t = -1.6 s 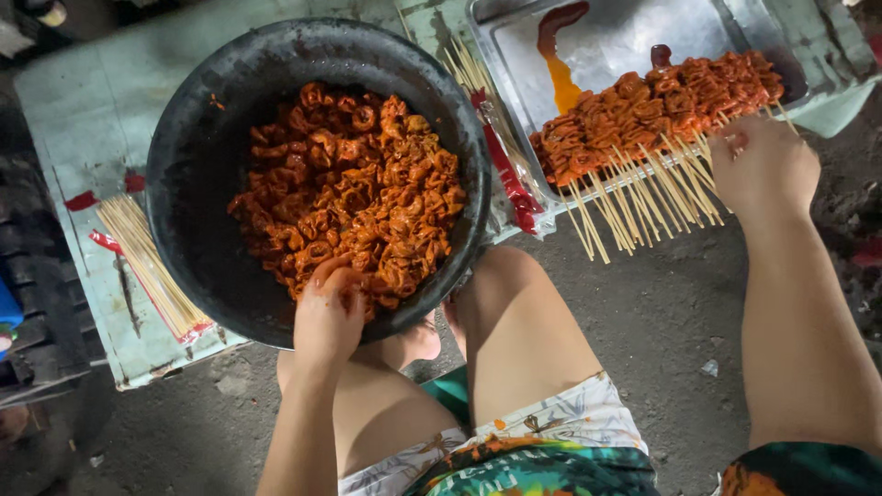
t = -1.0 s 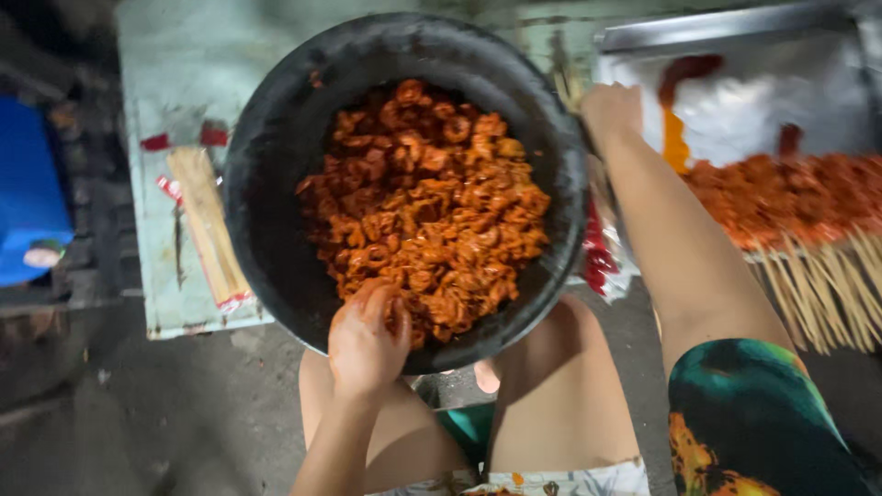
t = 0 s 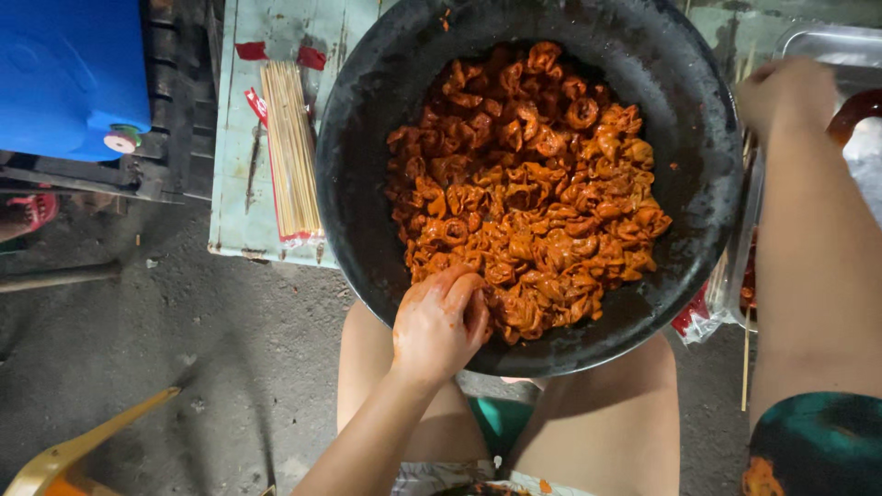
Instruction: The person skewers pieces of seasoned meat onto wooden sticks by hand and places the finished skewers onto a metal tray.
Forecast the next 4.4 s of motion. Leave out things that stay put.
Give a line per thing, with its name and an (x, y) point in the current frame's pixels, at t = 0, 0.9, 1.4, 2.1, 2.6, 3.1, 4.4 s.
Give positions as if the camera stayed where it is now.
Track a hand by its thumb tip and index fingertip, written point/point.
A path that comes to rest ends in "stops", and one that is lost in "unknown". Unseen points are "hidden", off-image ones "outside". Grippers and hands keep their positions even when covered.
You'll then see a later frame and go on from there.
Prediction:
wooden skewer: hidden (714, 352) (690, 323) (559, 272) (573, 275) (545, 304) (555, 314)
curled orange marinated meat piece: hidden hidden hidden hidden (452, 204) (472, 235) (505, 245)
left hand: (481, 297)/(476, 279) (464, 251)/(461, 243) (481, 196)/(473, 183) (478, 191)/(465, 169) (462, 223)/(457, 209) (463, 227)/(470, 210) (480, 249)/(487, 230)
right hand: (749, 85)/(751, 82) (691, 373)/(680, 367) (648, 375)/(641, 367) (587, 348)/(573, 324) (596, 351)/(590, 313) (588, 355)/(576, 329) (580, 348)/(571, 321)

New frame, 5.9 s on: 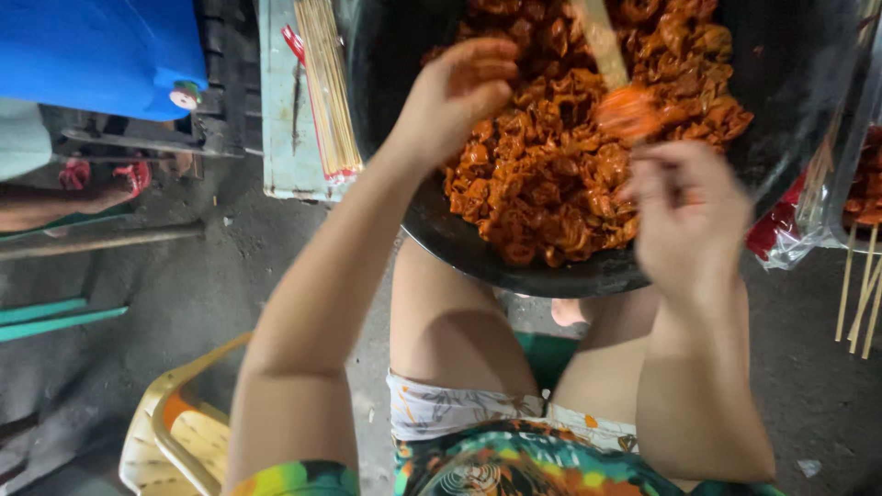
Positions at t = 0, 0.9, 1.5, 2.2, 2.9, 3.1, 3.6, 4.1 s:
wooden skewer: (623, 103) (625, 111) (600, 134) (580, 169) (569, 187) (569, 184) (570, 168) (561, 173)
curled orange marinated meat piece: (627, 113) (636, 137) (612, 154) (596, 184) (587, 200) (588, 199) (588, 184) (586, 192)
folded orange marinated meat strip: hidden (513, 123) (488, 130) (472, 129) (478, 134) (475, 135) (502, 130) (494, 131)
left hand: (507, 95)/(513, 56) (509, 148)/(512, 111) (491, 132)/(506, 117) (466, 121)/(470, 106) (478, 127)/(478, 118) (484, 134)/(479, 125) (502, 151)/(490, 107) (463, 124)/(470, 109)
right hand: (642, 161)/(639, 164) (655, 183)/(654, 178) (636, 197)/(636, 189) (631, 216)/(628, 194) (627, 227)/(620, 206) (625, 226)/(621, 204) (625, 216)/(619, 193) (623, 223)/(616, 202)

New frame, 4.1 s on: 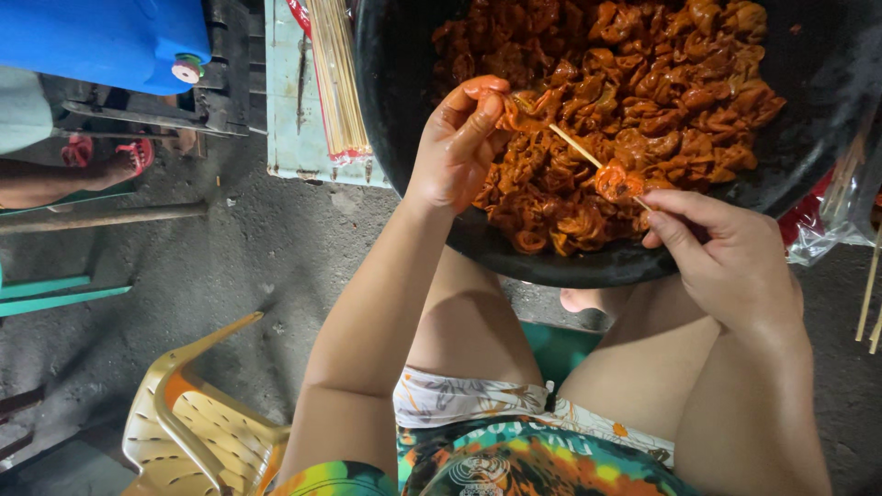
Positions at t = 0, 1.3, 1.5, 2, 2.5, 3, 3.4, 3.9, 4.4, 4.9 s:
wooden skewer: (591, 160) (589, 172) (590, 165) (596, 162) (596, 151) (598, 140) (601, 135) (632, 112) (642, 116) (687, 103)
curled orange marinated meat piece: (616, 182) (615, 192) (618, 187) (623, 185) (616, 172) (617, 168) (622, 160) (646, 140) (654, 140) (696, 140)
folded orange marinated meat strip: (524, 110) (521, 116) (519, 115) (534, 110) (561, 109) (581, 127) (589, 123) (623, 101) (636, 100) (676, 94)
left hand: (491, 101)/(500, 86) (520, 106)/(516, 84) (496, 105)/(512, 90) (508, 110)/(510, 93) (547, 138)/(554, 99) (596, 140)/(599, 104) (615, 156)/(608, 106) (588, 170)/(573, 96) (481, 122)/(471, 68) (512, 68)/(519, 49)
right hand: (653, 216)/(647, 194) (651, 221)/(647, 197) (656, 215)/(652, 193) (659, 214)/(654, 194) (642, 206)/(639, 184) (642, 203)/(638, 183) (639, 205)/(638, 187) (667, 183)/(656, 183) (677, 185)/(670, 180) (708, 190)/(708, 182)

